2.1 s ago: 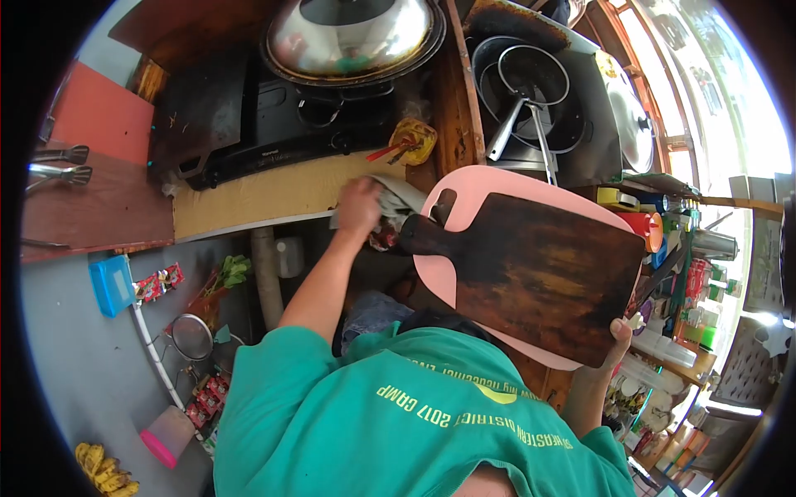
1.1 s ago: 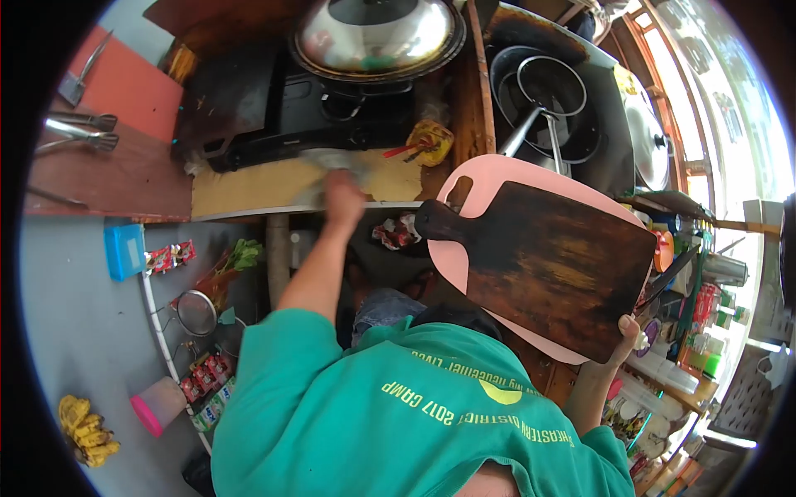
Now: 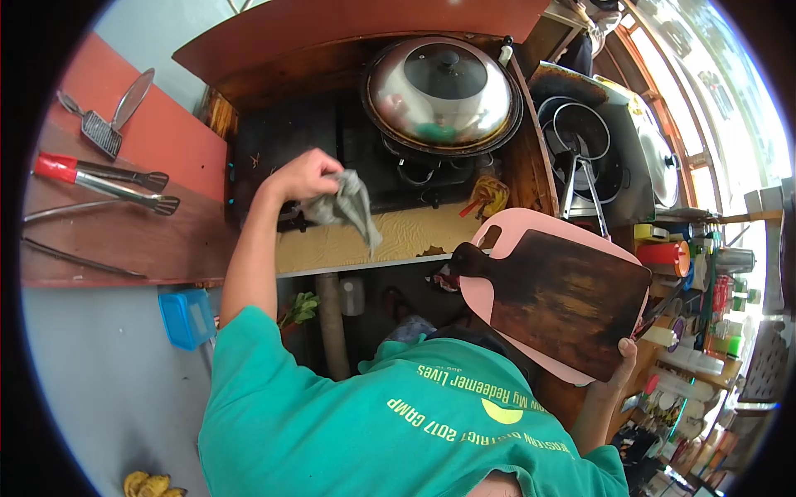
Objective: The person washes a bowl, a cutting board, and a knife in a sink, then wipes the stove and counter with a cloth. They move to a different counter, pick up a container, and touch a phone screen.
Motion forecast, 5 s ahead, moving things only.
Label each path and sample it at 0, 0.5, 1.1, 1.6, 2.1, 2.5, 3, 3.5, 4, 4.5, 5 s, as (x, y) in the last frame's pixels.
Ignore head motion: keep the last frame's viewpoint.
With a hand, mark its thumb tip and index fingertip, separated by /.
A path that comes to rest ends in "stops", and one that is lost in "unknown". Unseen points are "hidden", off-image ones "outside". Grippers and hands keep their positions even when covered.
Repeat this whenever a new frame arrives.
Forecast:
grey-green cloth: (347, 206) (365, 144) (360, 229) hidden hidden hidden hidden hidden (456, 236) (449, 225) (489, 262)
dark wooden cutting board: (562, 302) (539, 307) (543, 290) (540, 282) (415, 264) (322, 266) (320, 257) (311, 258) stops
pink plastic cutting board: (512, 230) (494, 230) (497, 218) (491, 213) (499, 258) (481, 269) (476, 279) (418, 266) (320, 301) (312, 323) (386, 287)
pair of kitchen knives: (655, 312) (634, 323) (647, 293) (640, 277) (563, 232) (563, 261) (570, 270) (548, 220) (446, 264) (424, 240) (512, 242)
left hand: (331, 183)/(340, 175) (385, 179)/(383, 181) (376, 246)/(378, 233) (430, 264)/(445, 232) (338, 295)/(336, 277) (266, 286)/(266, 275) (271, 277)/(263, 260) (336, 251)/(320, 207) (275, 323)/(264, 327) (272, 353)/(272, 344) (348, 324)/(360, 310)
right hand: (627, 337)/(617, 315) (597, 347)/(595, 320) (609, 324)/(605, 298) (608, 311)/(601, 283) (529, 267)/(517, 251) (532, 280)/(534, 263) (532, 289)/(534, 269) (502, 281)/(510, 242) (466, 276)/(471, 267) (452, 250)/(449, 245) (513, 273)/(521, 268)

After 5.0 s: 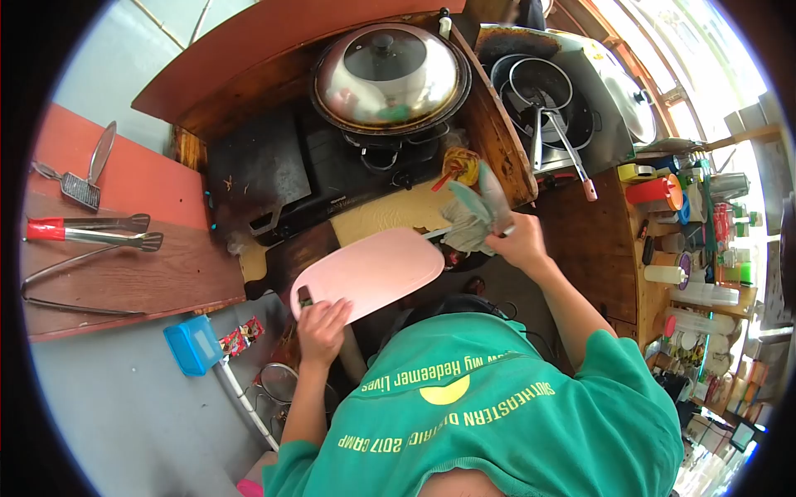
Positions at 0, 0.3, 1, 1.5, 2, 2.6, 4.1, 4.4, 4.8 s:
grey-green cloth: (465, 229) (518, 233) (431, 252) (328, 429) (263, 411) (252, 376) hidden hidden hidden
pink plastic cutting board: (368, 273) (407, 237) (394, 226) stops
pair of kitchen knives: (485, 204) (556, 219) (492, 207) (403, 235) (422, 248) (395, 226) (404, 211) stops
left hand: (339, 318)/(348, 301) (382, 276)/(392, 264) (396, 256)/(397, 262) (316, 431)/(312, 429) (210, 442)/(209, 434) (220, 392)/(215, 394) (681, 478)/(688, 460) (629, 288)/(633, 286) (604, 279)/(603, 274)
right hand: (492, 235)/(500, 228) (544, 251)/(553, 252) (479, 260)/(497, 255) (418, 264)/(426, 255) (438, 265)/(441, 248) (412, 229)/(408, 213) (591, 313)/(590, 312) (657, 315)/(657, 318) (669, 316)/(676, 329)

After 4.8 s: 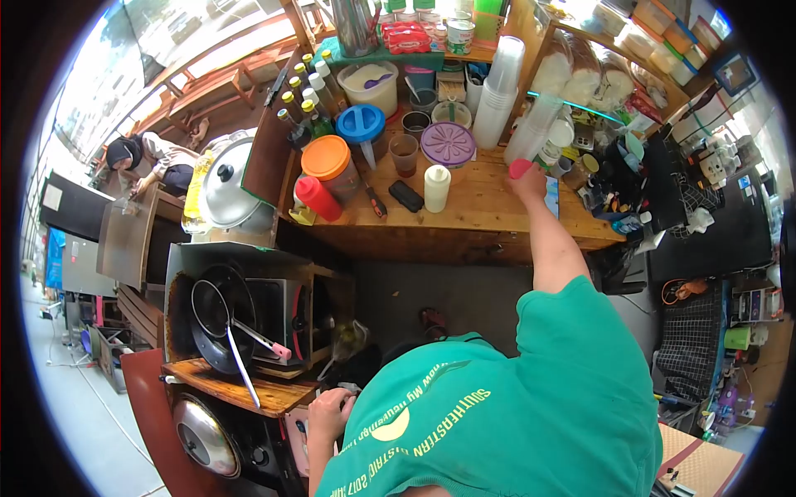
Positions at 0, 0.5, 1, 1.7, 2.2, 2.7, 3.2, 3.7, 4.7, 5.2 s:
clear container with pink lid: (520, 171) (472, 281) (515, 283) (593, 214) (603, 210) (590, 211) stops
left hand: (353, 397)/(349, 394) (401, 350)/(393, 315) (505, 306)/(507, 256) (589, 237)/(584, 197) (544, 198)/(532, 200) (544, 191)/(527, 196) (552, 196)/(527, 193) (557, 201)/(526, 190) (552, 207)/(535, 199) (562, 225)/(551, 220)
right hand: (508, 176)/(534, 164) (476, 302)/(489, 250) (512, 297)/(532, 255) (598, 217)/(598, 195) (600, 218)/(607, 195) (590, 221)/(593, 195) stops

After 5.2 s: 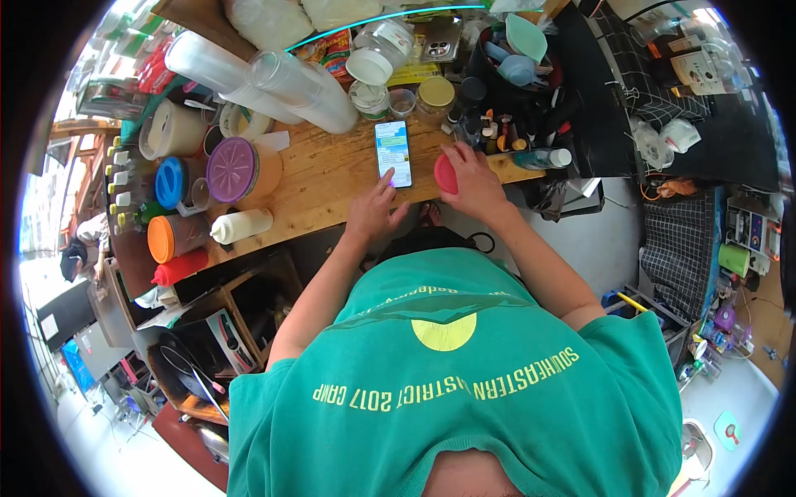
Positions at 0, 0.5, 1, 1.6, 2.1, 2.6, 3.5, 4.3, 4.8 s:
clear container with pink lid: (446, 174) (447, 175) (447, 173) (446, 175) (446, 175) (446, 174) (448, 175) (540, 44) hidden
left hand: (405, 203)/(388, 199) (401, 197)/(382, 198) (410, 204)/(393, 204) (395, 198)/(382, 199) (398, 190)/(387, 194) (407, 196)/(394, 201) (418, 187)/(402, 187) (337, 284)/(334, 284) (322, 300)/(321, 301)
right hand: (448, 190)/(447, 145) (448, 189)/(447, 144) (448, 189)/(447, 145) (447, 188)/(447, 144) (448, 189)/(447, 144) (446, 189)/(447, 144) (448, 190)/(449, 144) (497, 117)/outside unknown

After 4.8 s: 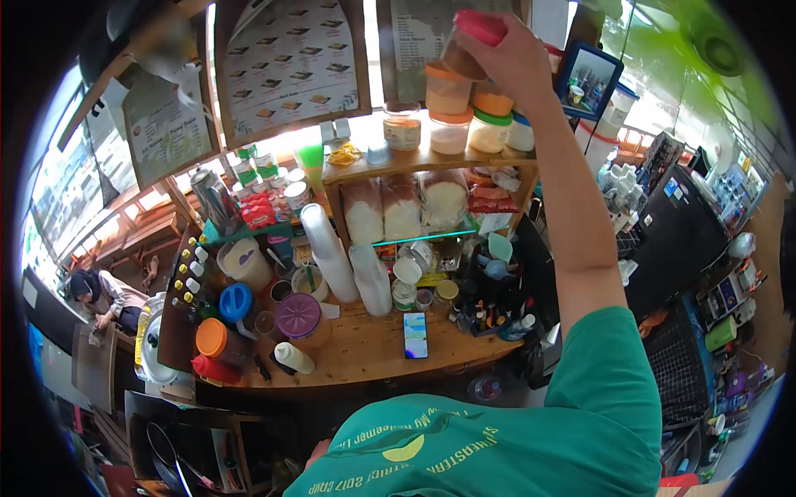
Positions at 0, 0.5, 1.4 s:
clear container with pink lid: (473, 45) (493, 47) (466, 78)
left hand: (340, 442)/(338, 444) (344, 451)/(342, 452) (355, 433)/(351, 433)
right hand: (456, 35)/(483, 13) (478, 34)/(501, 27) (368, 262)/(364, 254)

